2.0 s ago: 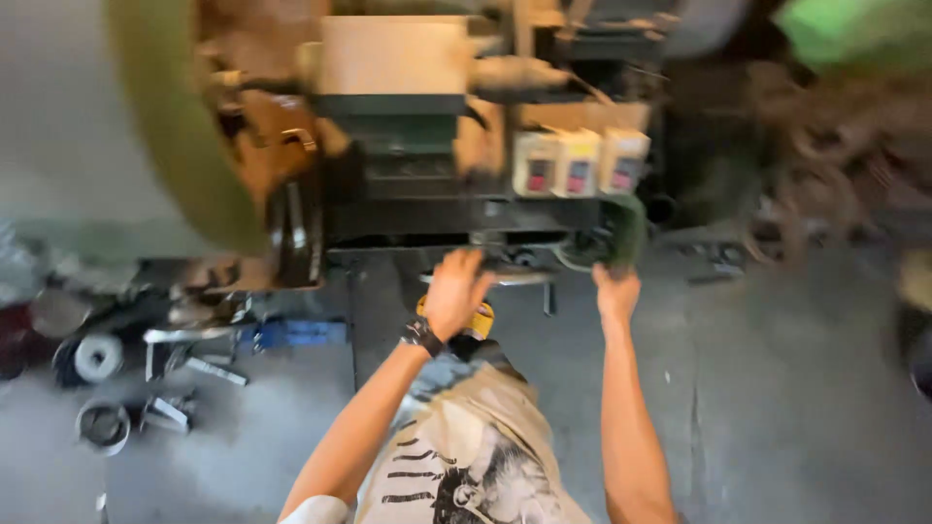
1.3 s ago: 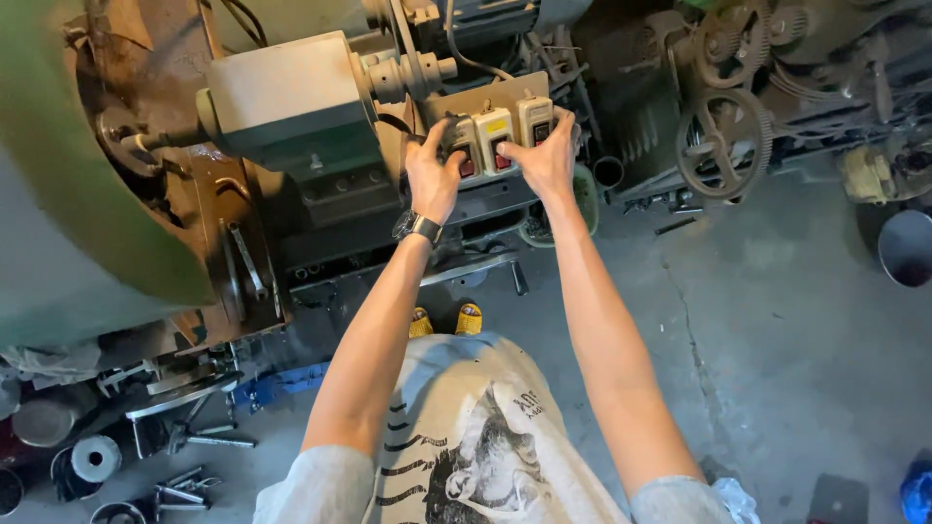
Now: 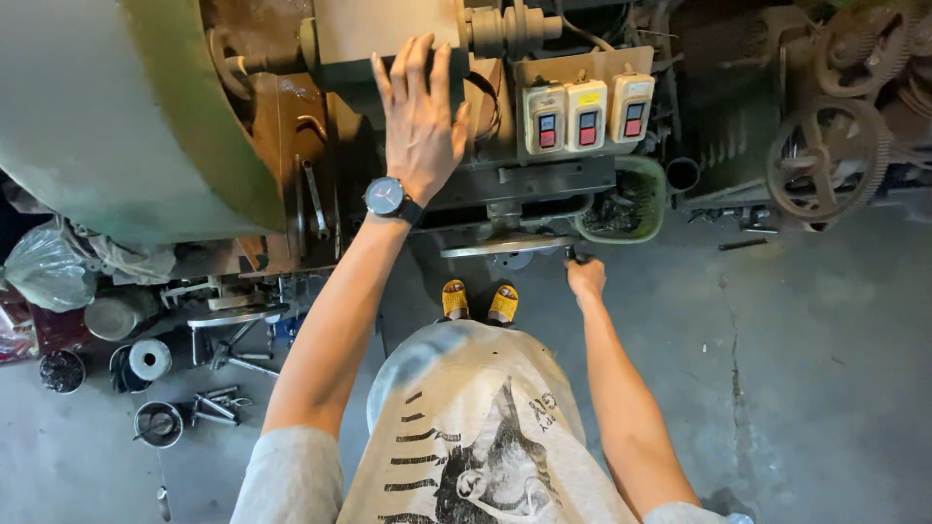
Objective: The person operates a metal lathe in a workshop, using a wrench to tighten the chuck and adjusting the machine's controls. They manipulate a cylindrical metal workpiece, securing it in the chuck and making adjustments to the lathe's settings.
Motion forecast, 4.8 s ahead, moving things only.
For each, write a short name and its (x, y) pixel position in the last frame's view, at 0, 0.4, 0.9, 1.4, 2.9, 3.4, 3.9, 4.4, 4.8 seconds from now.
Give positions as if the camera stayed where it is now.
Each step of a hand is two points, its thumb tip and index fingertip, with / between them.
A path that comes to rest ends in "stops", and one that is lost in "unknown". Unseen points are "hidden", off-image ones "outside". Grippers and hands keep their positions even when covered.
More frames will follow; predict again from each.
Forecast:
left hand: (461, 107)/(440, 42) (468, 114)/(447, 45) (448, 126)/(419, 55) (453, 126)/(426, 60) (467, 124)/(440, 57) (455, 128)/(424, 62) (459, 126)/(430, 62) (475, 127)/(449, 60) (465, 131)/(437, 62)
right hand: (570, 259)/(578, 255) (559, 263)/(577, 267) (446, 282)/(450, 288) (542, 274)/(543, 280) (558, 269)/(566, 279) (452, 283)/(456, 290) (522, 278)/(525, 284) (555, 273)/(566, 276) (451, 283)/(454, 296)

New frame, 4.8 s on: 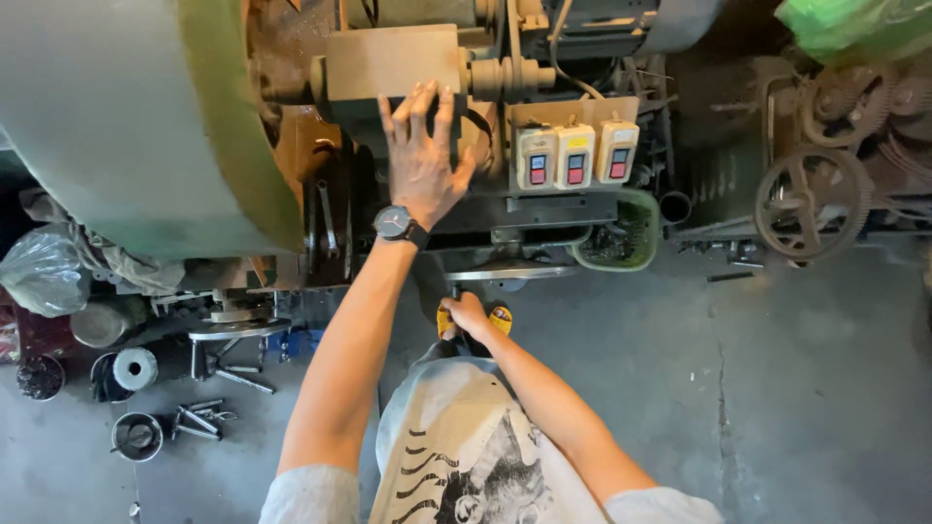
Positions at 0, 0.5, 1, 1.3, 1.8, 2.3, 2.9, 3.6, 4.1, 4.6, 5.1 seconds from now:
metal handwheel with crank handle: (511, 272) (526, 279) (486, 276) (491, 276) (477, 279) (504, 276) (544, 287) (502, 267) (522, 271) stops
left hand: (469, 151)/(446, 85) (474, 151)/(451, 88) (471, 151)/(448, 85) (458, 152)/(433, 87) (469, 155)/(442, 90) (476, 153)/(448, 90) (467, 152)/(448, 93) (484, 154)/(462, 85) (501, 156)/(481, 87) (549, 212)/(552, 162) (556, 218)/(570, 169)
right hand: (445, 297)/(448, 310) (543, 294)/(548, 302) (522, 296)/(530, 302) (442, 297)/(446, 308) (538, 299)/(541, 305) (538, 298)/(546, 301) (471, 308)/(473, 311) (511, 315)/(528, 297) (549, 309)/(562, 306) (649, 212)/(665, 190) (599, 221)/(611, 167)

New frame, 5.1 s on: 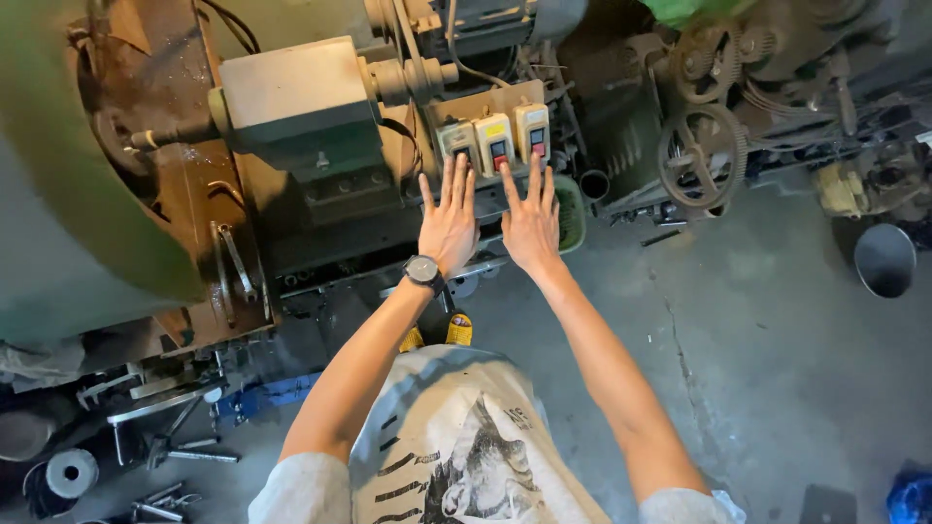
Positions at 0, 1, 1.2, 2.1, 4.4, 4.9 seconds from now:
metal handwheel with crank handle: (478, 266) (444, 308) (457, 318) (435, 305) (460, 283) (460, 283)
large green curved chuck guard: (66, 196) (66, 196) (66, 196) (66, 196) hidden (52, 31)
left hand: (469, 219)/(469, 169) (331, 196)/(303, 146) (360, 195)/(326, 132) (392, 178)/(352, 103) unknown
right hand: (510, 213)/(506, 161) (455, 333)/(467, 322) (425, 340)/(428, 334) (391, 328)/(399, 311) (147, 282)/(147, 283) (110, 262)/(113, 265)

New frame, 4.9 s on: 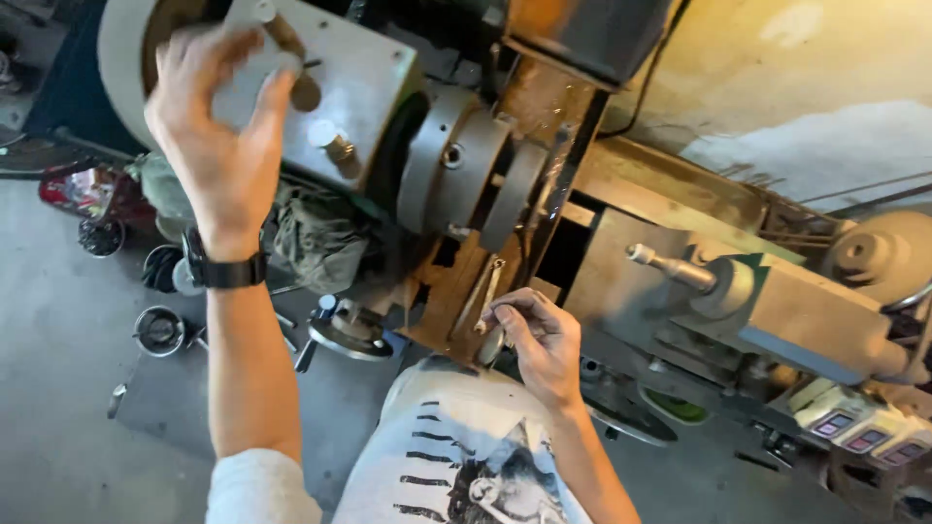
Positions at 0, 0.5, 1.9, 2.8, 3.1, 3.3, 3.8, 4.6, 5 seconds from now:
cylindrical steel plug: (332, 146) (416, 244) (537, 223) (535, 220) (538, 223) (532, 226) (546, 223) (564, 215) (563, 209)
left hand: (306, 92)/(275, 34) (419, 250)/(418, 214) (453, 161)/(450, 136) (451, 163)/(456, 138) (452, 163)/(450, 120) (447, 167)/(439, 123) (456, 164)/(443, 123) (454, 160)/(443, 118) (471, 139)/(455, 97)
right hand: (502, 313)/(497, 311) (485, 333)/(496, 305) (533, 237)/(545, 214) (530, 236)/(544, 212) (602, 175)/(554, 164) (583, 154)/(516, 156) (577, 160)/(516, 164) (560, 155)/(527, 166) (528, 290)/(549, 272)

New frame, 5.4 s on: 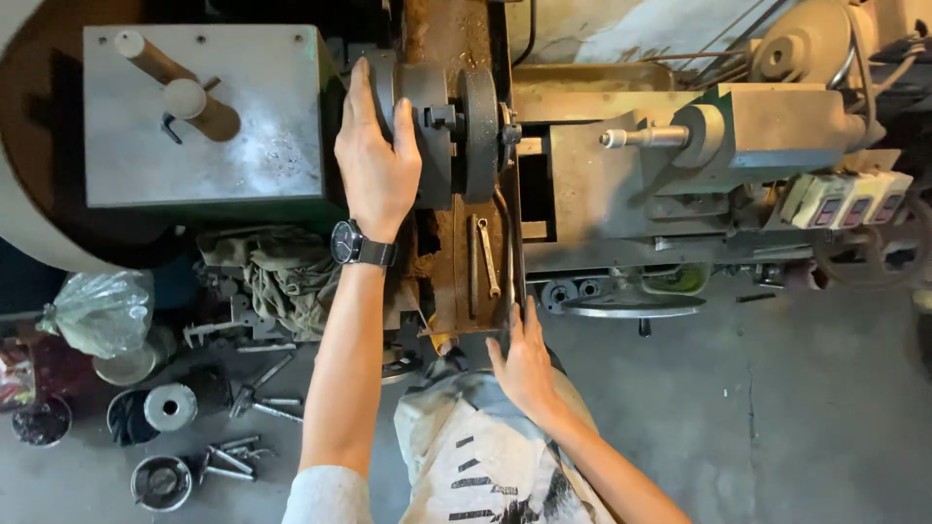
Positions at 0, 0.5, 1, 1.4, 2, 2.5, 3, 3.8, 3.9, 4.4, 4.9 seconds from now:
metal handwheel with crank handle: (633, 306) (633, 306) (633, 306) (633, 306) (633, 306) (633, 306) (633, 306) (633, 306) (633, 306) (603, 326) (599, 327)
cylindrical steel plug: (511, 134) (511, 134) (519, 141) (523, 135) (530, 134) (519, 96) (240, 147) stops
hooked metal pry bar: (510, 259) (493, 270) (487, 280) (477, 259) (485, 273) (519, 256) (494, 254) stops
left hand: (402, 103)/(360, 59) (397, 116)/(353, 70) (532, 134)/(539, 119) (508, 152)/(503, 131) (532, 147)/(517, 119) (527, 98)/(533, 68) (249, 166)/(202, 130) (280, 313)/(256, 308) (317, 329)/(303, 320) (674, 361)/(689, 324) (676, 336)/(680, 305)
right hand: (491, 338)/(521, 301) (510, 281)/(515, 272) (509, 320)/(476, 312) (478, 278)/(464, 266) (515, 317)/(483, 315) (517, 292)/(530, 275) (345, 284)/(353, 253) (451, 284)/(456, 257) (531, 282)/(535, 264) (739, 247)/(799, 238) (745, 243)/(805, 230)

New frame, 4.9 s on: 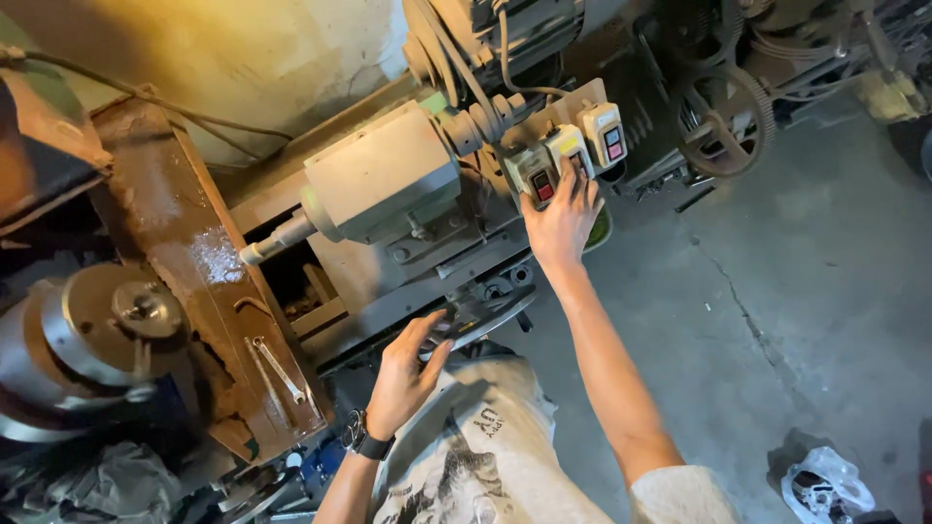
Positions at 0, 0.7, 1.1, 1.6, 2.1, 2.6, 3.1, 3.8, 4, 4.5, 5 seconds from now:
metal handwheel with crank handle: (481, 323) (470, 326) (427, 270) stops
strip of emery cloth: hidden (490, 168) (492, 284) (424, 321) (365, 339) (280, 295) (244, 279) (211, 290) (214, 293) (244, 301) (240, 292)
left hand: (449, 346)/(442, 313) (413, 355)/(404, 332) (437, 330)/(435, 315) (408, 319)/(418, 327) (350, 358)/(355, 358) outside outside outside outside outside outside
right hand: (525, 197)/(563, 158) (486, 188)/(500, 190) (522, 274)/(510, 288) (446, 297)/(439, 301) (355, 314)/(358, 317) (257, 279)/(250, 275) (224, 272)/(221, 276) (218, 301)/(192, 286) (227, 303)/(189, 286) (227, 301)/(186, 291) (215, 298)/(176, 284)

